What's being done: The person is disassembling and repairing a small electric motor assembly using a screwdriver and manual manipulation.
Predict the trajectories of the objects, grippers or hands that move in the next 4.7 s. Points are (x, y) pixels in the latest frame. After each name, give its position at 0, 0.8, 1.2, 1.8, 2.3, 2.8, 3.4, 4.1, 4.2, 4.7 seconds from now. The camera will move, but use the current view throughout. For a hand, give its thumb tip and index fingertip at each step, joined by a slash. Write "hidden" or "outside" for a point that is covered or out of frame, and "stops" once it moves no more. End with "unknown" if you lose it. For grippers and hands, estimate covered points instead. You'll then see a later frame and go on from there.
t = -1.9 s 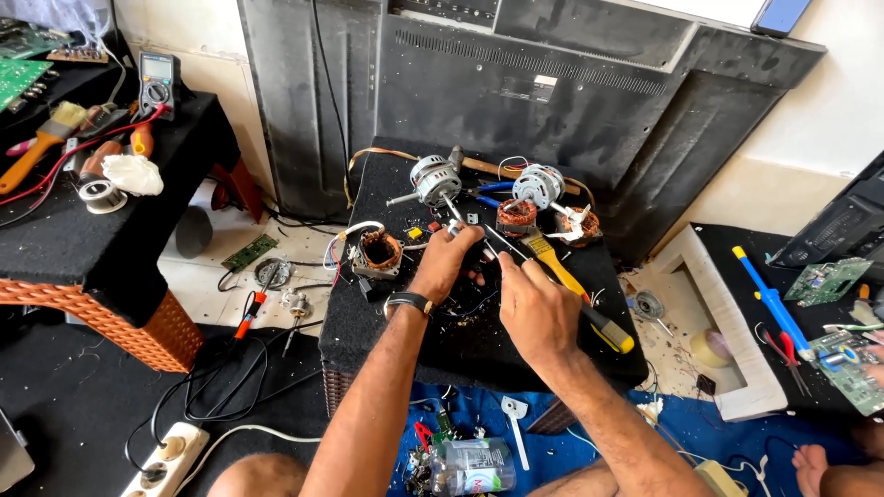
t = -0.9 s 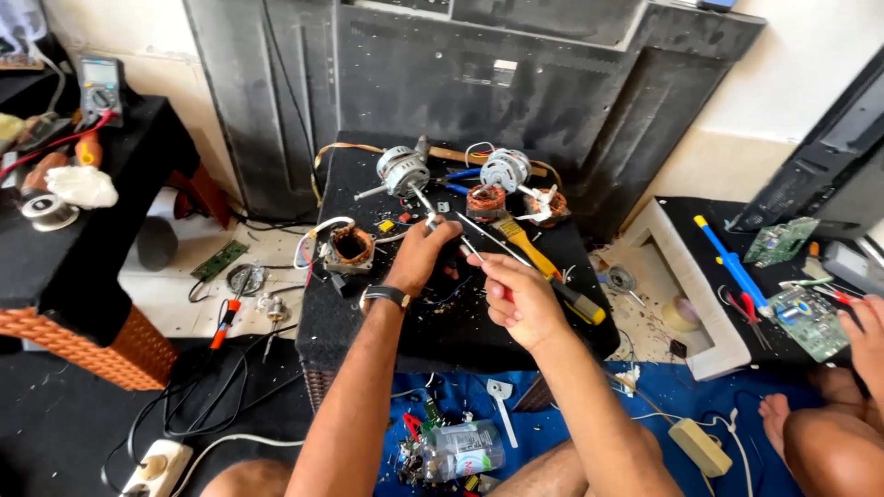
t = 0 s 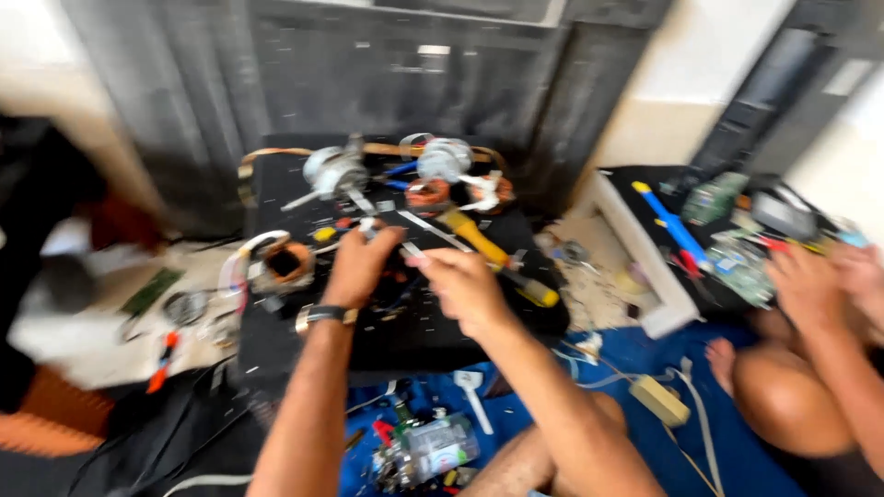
small black motor assembly: (387, 253) (360, 247) (380, 241) (377, 241) (377, 242) (378, 247) (377, 251) (372, 250) (372, 246) (374, 239)
small red-handled screwdriver: (424, 260) (410, 267) (450, 267) (430, 264) (432, 264) (427, 267) (415, 275) (413, 271) (412, 266) (443, 253)
left hand: (397, 231)/(396, 241) (352, 225)/(371, 223) (367, 210)/(394, 223) (360, 205)/(387, 228) (360, 206)/(386, 232) (367, 220)/(389, 233) (369, 229)/(385, 243) (367, 226)/(385, 233) (364, 211)/(387, 233) (382, 226)/(386, 229)
right hand: (425, 261)/(417, 257) (397, 283)/(384, 255) (435, 272)/(429, 243) (431, 268)/(415, 247) (431, 269)/(415, 249) (428, 269)/(415, 252) (421, 280)/(404, 283) (417, 270)/(399, 272) (409, 268)/(400, 268) (433, 265)/(428, 243)

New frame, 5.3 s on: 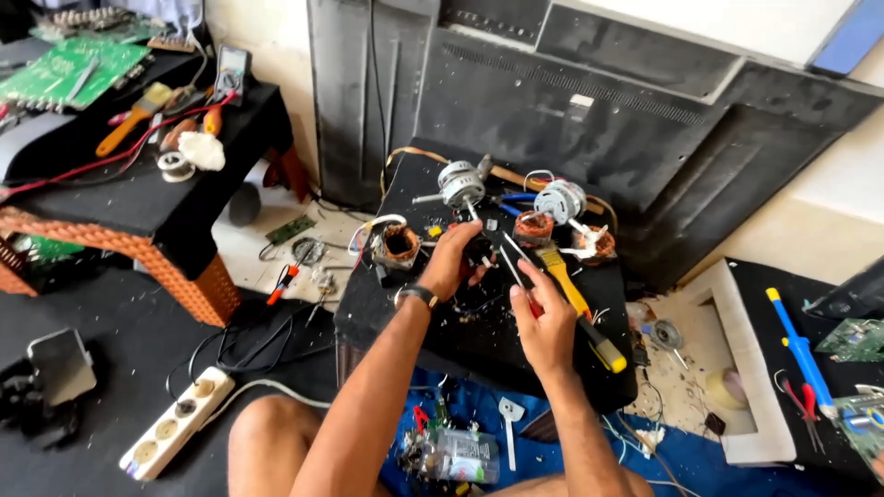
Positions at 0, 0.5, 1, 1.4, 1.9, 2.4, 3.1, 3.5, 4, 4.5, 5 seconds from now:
small black motor assembly: (475, 253) (475, 253) (477, 256) (477, 256) (479, 257) (474, 255) (472, 261) (466, 252) (468, 252) (479, 233) (471, 228)
small red-handled screwdriver: (525, 289) (521, 291) (521, 291) (518, 287) (519, 288) (503, 279) (508, 296) (537, 251) (521, 263) stops
left hand: (476, 219)/(478, 234) (477, 225)/(478, 237) (481, 227)/(480, 242) (482, 227)/(482, 242) (484, 228)/(483, 244) (476, 229)/(477, 236) (482, 237)/(487, 246) (460, 213)/(480, 247) (471, 221)/(490, 244) (466, 216)/(474, 212) (454, 211)/(475, 208)
right hand: (518, 292)/(520, 263) (515, 295)/(509, 275) (516, 295)/(510, 273) (515, 293)/(509, 275) (516, 293)/(511, 275) (503, 288)/(500, 290) (517, 296)/(497, 303) (526, 257)/(532, 242) (513, 267)/(515, 252) (517, 270)/(520, 253) (516, 273)/(518, 260)

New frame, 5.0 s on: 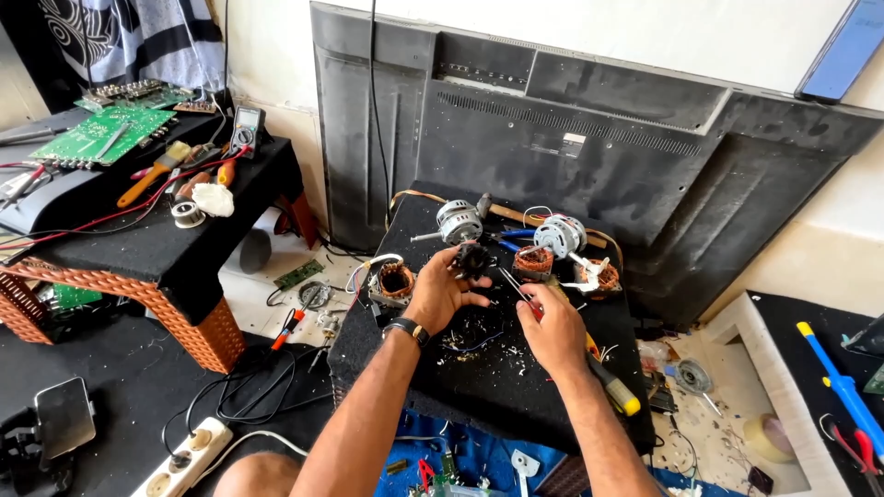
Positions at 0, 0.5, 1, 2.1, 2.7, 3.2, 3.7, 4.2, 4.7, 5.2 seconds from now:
small black motor assembly: (471, 261) (466, 262) (465, 265) (471, 262) (475, 270) (482, 274) (484, 275) (486, 280) (477, 274) (476, 270)
left hand: (454, 245)/(475, 242) (448, 239)/(471, 261) (460, 245)/(483, 245) (475, 272)/(475, 250) (467, 256)/(479, 251) (483, 270)/(485, 256) (487, 270)/(488, 255) (492, 275)/(495, 260) (471, 259)/(478, 255) (465, 253)/(475, 257)
right hand: (518, 306)/(520, 292) (515, 305)/(517, 294) (517, 305)/(514, 297) (518, 305)/(523, 289) (511, 308)/(506, 298) (512, 306)/(502, 296) (512, 305)/(501, 296) (514, 304)/(504, 296) (519, 306)/(518, 300) (508, 309)/(508, 303)

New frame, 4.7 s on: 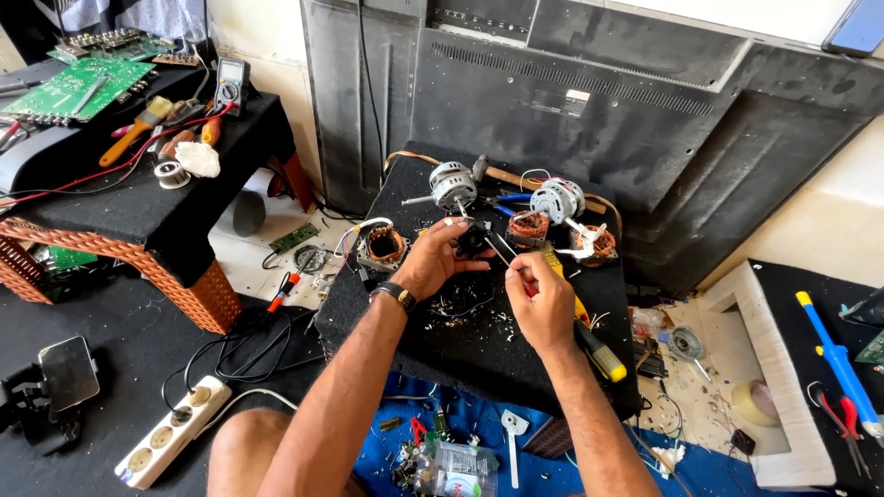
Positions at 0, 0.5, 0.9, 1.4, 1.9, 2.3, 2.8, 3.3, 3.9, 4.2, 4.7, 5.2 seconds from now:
small red-handled screwdriver: (517, 273) (513, 273) (508, 275) (503, 277) (494, 280) (489, 289) (500, 286) (509, 280) stops
left hand: (465, 224)/(472, 220) (458, 218)/(469, 222) (455, 216)/(472, 224) (460, 223)/(473, 219) (468, 225)/(478, 219) (471, 231)/(476, 221) (477, 230)/(486, 223) (463, 226)/(481, 222) (480, 233)/(488, 227) (475, 227)/(484, 223) stops
right hand: (513, 274)/(512, 268) (501, 276)/(502, 270) (499, 278)/(500, 271) (494, 278)/(492, 268) (485, 288)/(480, 273) (477, 299)/(473, 274) (488, 299)/(488, 272) (498, 283)/(493, 272) (494, 271)/(490, 265) (494, 273)/(489, 271) stops

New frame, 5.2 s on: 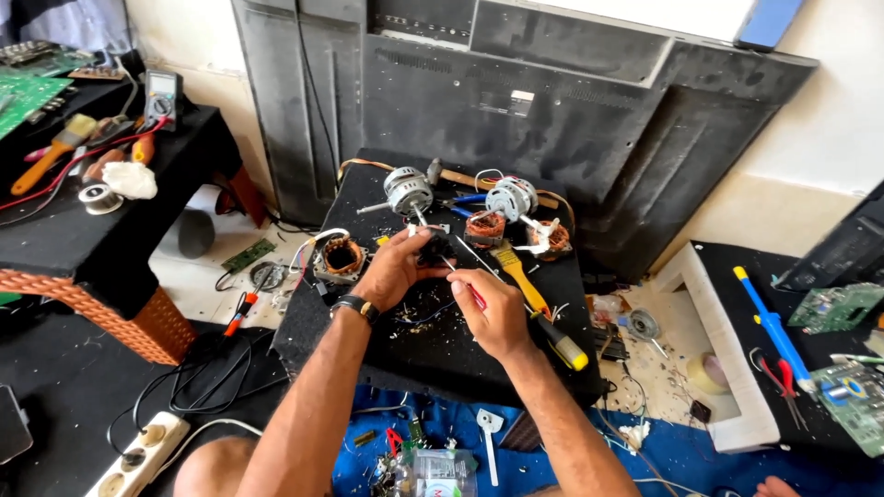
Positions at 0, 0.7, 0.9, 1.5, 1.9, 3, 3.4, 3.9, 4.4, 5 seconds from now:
right hand: (456, 281)/(447, 279) (459, 278)/(451, 278) (465, 278)/(455, 279) (461, 277)/(454, 280) (461, 279)/(451, 281) (478, 282)/(460, 290) (472, 280)/(452, 291) (465, 280)/(451, 288) (452, 280)/(446, 281) (457, 279)/(452, 264)

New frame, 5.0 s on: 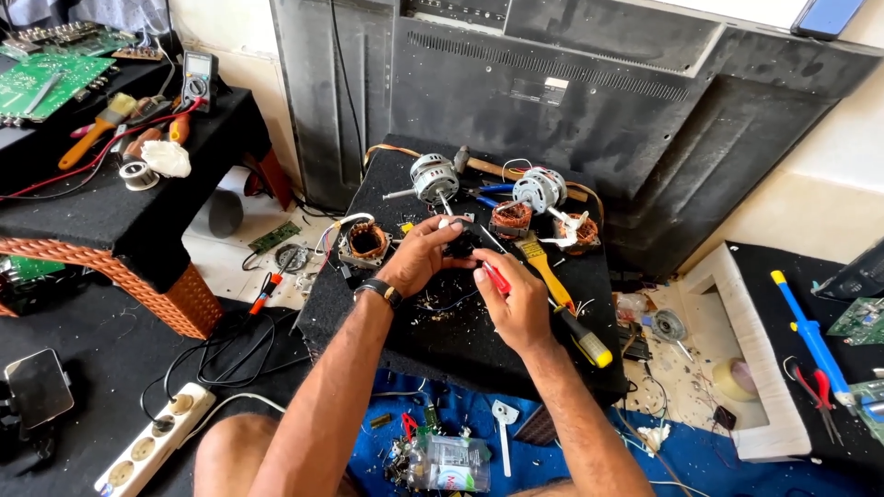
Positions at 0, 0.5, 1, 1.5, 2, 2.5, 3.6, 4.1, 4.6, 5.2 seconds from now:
small black motor assembly: (461, 240) (461, 241) (461, 241) (463, 243) (461, 244) (460, 244) (457, 238) (451, 239) (452, 224) (452, 222)
small red-handled screwdriver: (488, 268) (497, 271) (498, 269) (500, 271) (500, 274) (567, 351) hidden (511, 231) (507, 244) (480, 242)
left hand: (461, 225)/(469, 219) (460, 226)/(469, 221) (461, 227)/(468, 221) (461, 226)/(468, 221) (463, 228)/(470, 222) (456, 228)/(465, 224) (451, 218)/(460, 222) (444, 211)/(457, 216) (439, 194)/(455, 205) (443, 192)/(449, 206)
right hand: (479, 270)/(474, 254) (483, 266)/(476, 258) (486, 264)/(477, 263) (489, 264)/(478, 265) (486, 268)/(475, 268) (596, 334)/(577, 338) (648, 381)/(655, 348) (496, 219)/(498, 223) (513, 224)/(492, 232) (474, 225)/(464, 242)

